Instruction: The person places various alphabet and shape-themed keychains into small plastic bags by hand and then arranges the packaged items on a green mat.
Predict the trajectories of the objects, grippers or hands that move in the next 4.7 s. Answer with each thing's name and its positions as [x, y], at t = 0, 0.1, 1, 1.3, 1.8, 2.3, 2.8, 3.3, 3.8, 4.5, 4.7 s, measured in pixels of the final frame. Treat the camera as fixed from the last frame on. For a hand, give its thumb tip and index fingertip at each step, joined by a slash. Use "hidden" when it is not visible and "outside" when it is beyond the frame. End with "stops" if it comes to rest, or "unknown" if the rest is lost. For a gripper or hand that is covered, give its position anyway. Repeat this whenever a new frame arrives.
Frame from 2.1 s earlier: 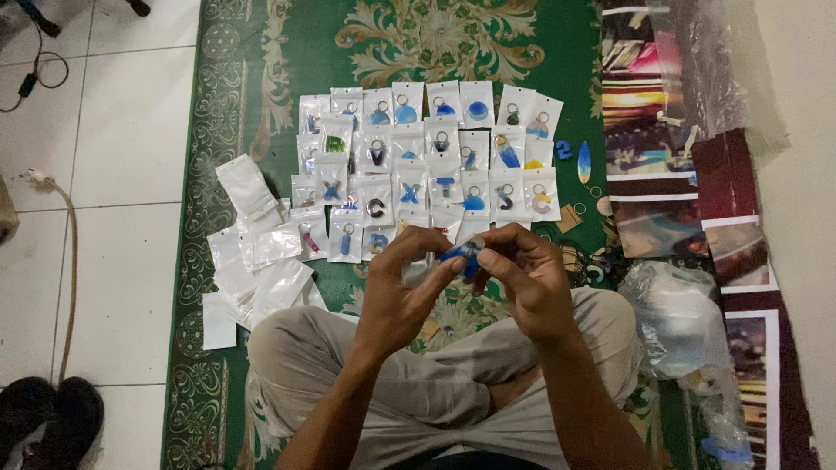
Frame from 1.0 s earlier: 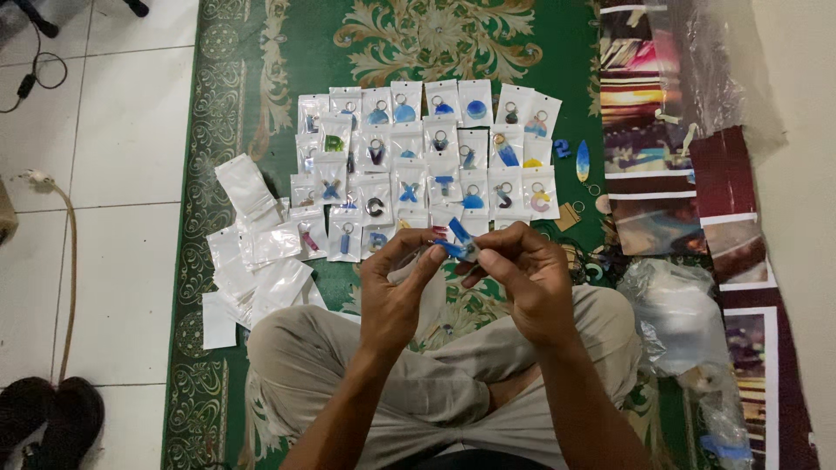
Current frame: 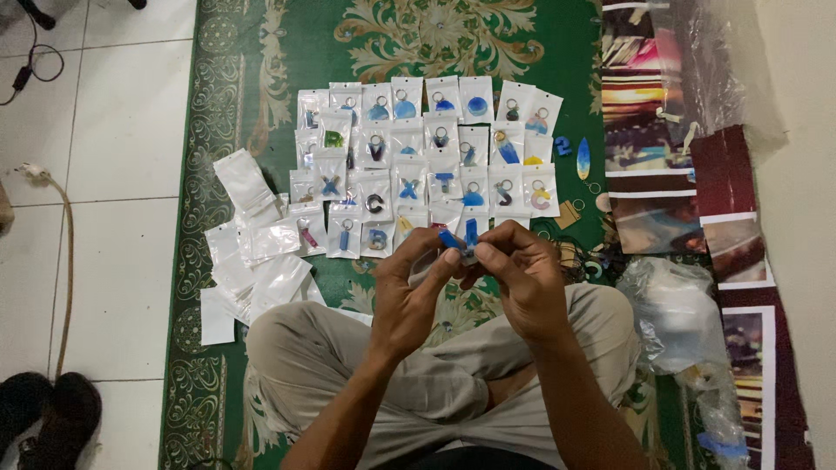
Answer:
blue letter V keychain: [461, 240] [460, 239] [459, 244] [462, 244] [462, 245] [458, 249] [458, 254] [453, 248] [464, 239] [442, 257] [440, 261]
small white plastic zip bag: [423, 265] [422, 264] [417, 271] [416, 271] [416, 273] [412, 271] [417, 268] [379, 255] [418, 239] [395, 265] [393, 268]
left hand: [454, 247]/[464, 243] [452, 246]/[462, 240] [454, 256]/[458, 248] [455, 262]/[455, 247] [453, 260]/[453, 249] [443, 255]/[452, 253] [441, 273]/[406, 212] [440, 264]/[462, 232] [425, 281]/[296, 219] [449, 303]/[412, 218] [456, 305]/[414, 225]
right hand: [480, 248]/[476, 247] [477, 245]/[472, 237] [479, 241]/[468, 248] [470, 246]/[461, 243] [475, 242]/[467, 227] [480, 243]/[469, 246] [486, 259]/[484, 256] [441, 274]/[449, 272] [481, 247]/[490, 252] [453, 268]/[461, 259] [444, 272]/[447, 266]

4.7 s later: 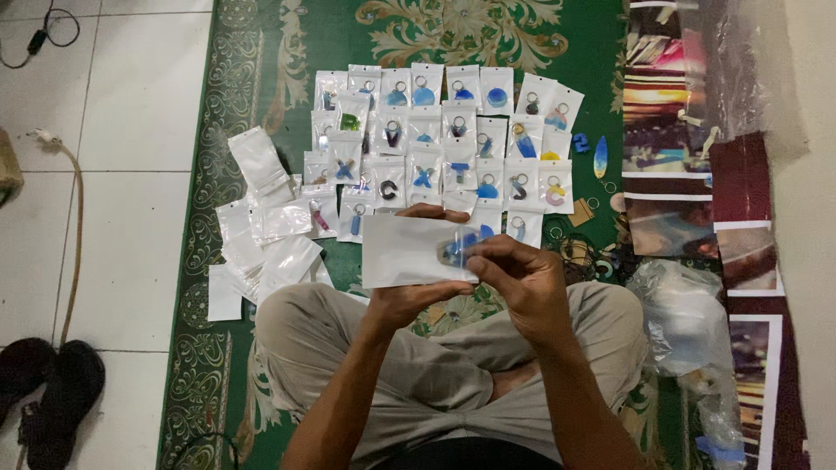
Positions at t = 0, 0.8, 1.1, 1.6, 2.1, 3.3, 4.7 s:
blue letter V keychain: [464, 248] [460, 260] [454, 251] [429, 244] [424, 243] [445, 251] [417, 263]
small white plastic zip bag: [417, 252] [426, 255] [420, 249] [413, 242] [424, 245] [454, 239] [421, 251]
left hand: [480, 292]/[442, 209] [482, 309]/[458, 220] [467, 270]/[451, 220] [445, 245]/[445, 213] [467, 265]/[462, 223] [451, 266]/[441, 237] [397, 224]/[409, 236]
right hand: [467, 259]/[470, 254] [471, 286]/[467, 270] [459, 277]/[461, 275] [460, 279]/[439, 261] [426, 304]/[415, 262] [484, 221]/[499, 199] [426, 217]/[440, 238]

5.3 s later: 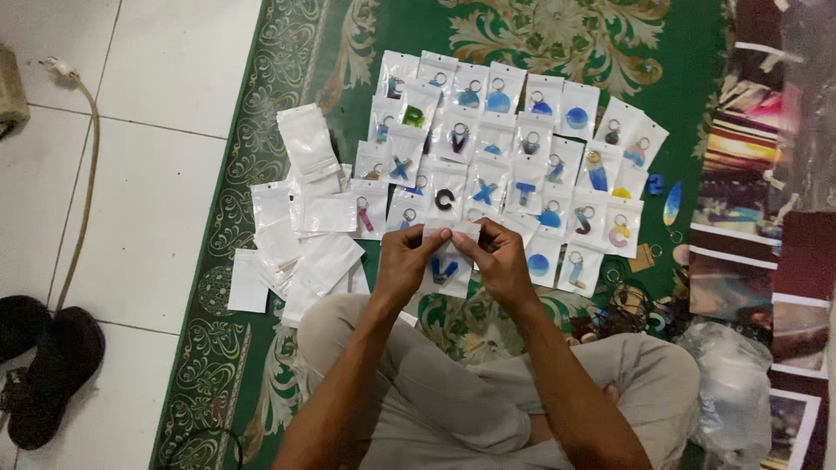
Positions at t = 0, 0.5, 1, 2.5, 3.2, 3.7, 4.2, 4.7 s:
blue letter V keychain: [443, 270] [421, 228] [441, 177] stops
small white plastic zip bag: [448, 258] [428, 218] [443, 168] stops
small white plastic zip bag: [329, 213] [329, 213] [323, 210] [374, 190] [540, 281] [570, 304] [531, 304] [548, 288]
left hand: [441, 233]/[444, 242] [417, 183]/[423, 202] [349, 216]/[337, 207] [312, 230]/[285, 212] [571, 273]/[560, 276] [627, 304]/[611, 307] [582, 319]/[560, 317] [587, 287]/[557, 296]
right hand: [462, 234]/[468, 249] [437, 192]/[448, 202] [455, 152]/[463, 149] [394, 207]/[399, 205] [618, 278]/[616, 248] [643, 301]/[633, 304] [567, 290]/[566, 297] [620, 267]/[613, 269]

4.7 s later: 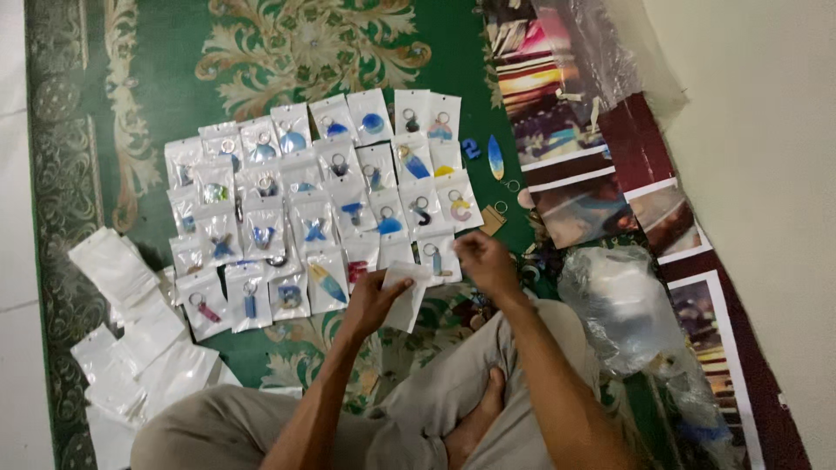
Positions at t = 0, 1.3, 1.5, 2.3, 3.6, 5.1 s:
small white plastic zip bag: [404, 294] [371, 285] [364, 287] [380, 324] [323, 289] [320, 295]
small blue resin keychain: hidden hidden hidden [474, 255] [332, 256] [331, 262]
left hand: [416, 280]/[394, 302] [383, 290]/[377, 274] [383, 284]/[373, 276] [393, 305]/[400, 301] [324, 262]/[325, 248] [326, 263]/[328, 250]
right hand: [456, 242]/[455, 245] [467, 276]/[474, 268] [461, 293]/[476, 282] [480, 240]/[470, 239] [337, 264]/[339, 254] [335, 269]/[337, 261]

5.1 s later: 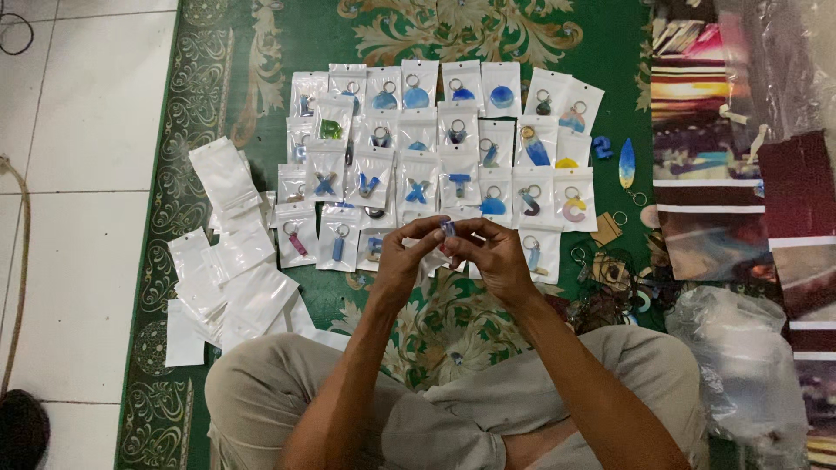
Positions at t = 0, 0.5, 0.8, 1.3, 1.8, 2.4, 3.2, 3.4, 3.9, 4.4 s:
small blue resin keychain: [447, 230] [443, 235] [444, 234] [444, 236] [445, 232] [455, 233] [454, 235] [451, 233] [456, 231] [463, 235]
left hand: [445, 229]/[446, 218] [438, 235]/[446, 232] [441, 235]/[446, 238] [447, 237]/[445, 224] [444, 230]/[445, 219] [449, 236]/[449, 212] [458, 229]/[455, 243] [449, 230]/[453, 231] [454, 237]/[462, 227] [454, 235]/[454, 228]
right hand: [448, 239]/[451, 231] [443, 253]/[444, 233] [446, 250]/[448, 233] [449, 246]/[448, 233] [452, 243]/[451, 233] [458, 242]/[468, 240] [447, 244]/[449, 219] [456, 243]/[450, 221] [459, 241]/[463, 235] [450, 243]/[467, 223]

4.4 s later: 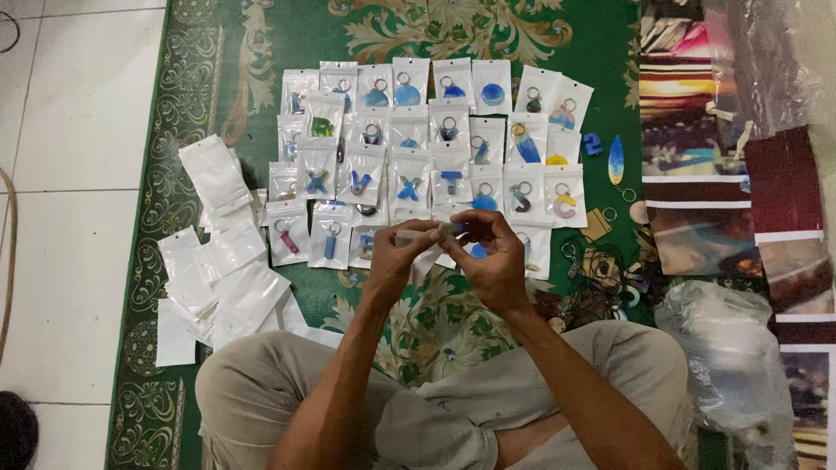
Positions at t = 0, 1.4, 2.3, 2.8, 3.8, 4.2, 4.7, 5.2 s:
small white plastic zip bag: [423, 255] [433, 259] [429, 252] [427, 250] [426, 251] [430, 252] [440, 264] [440, 233]
left hand: [445, 231]/[444, 224] [457, 242]/[451, 230] [455, 238]/[450, 224] [458, 236]/[451, 218] [443, 229]/[441, 223] [446, 234]/[440, 218] [456, 257]/[438, 235] [450, 238]/[417, 219]
right hand: [440, 239]/[457, 219] [453, 236]/[460, 208] [463, 225]/[462, 213] [454, 236]/[463, 211] [463, 228]/[459, 223] [476, 214]/[471, 211] [466, 229]/[452, 228] [461, 239]/[462, 239]

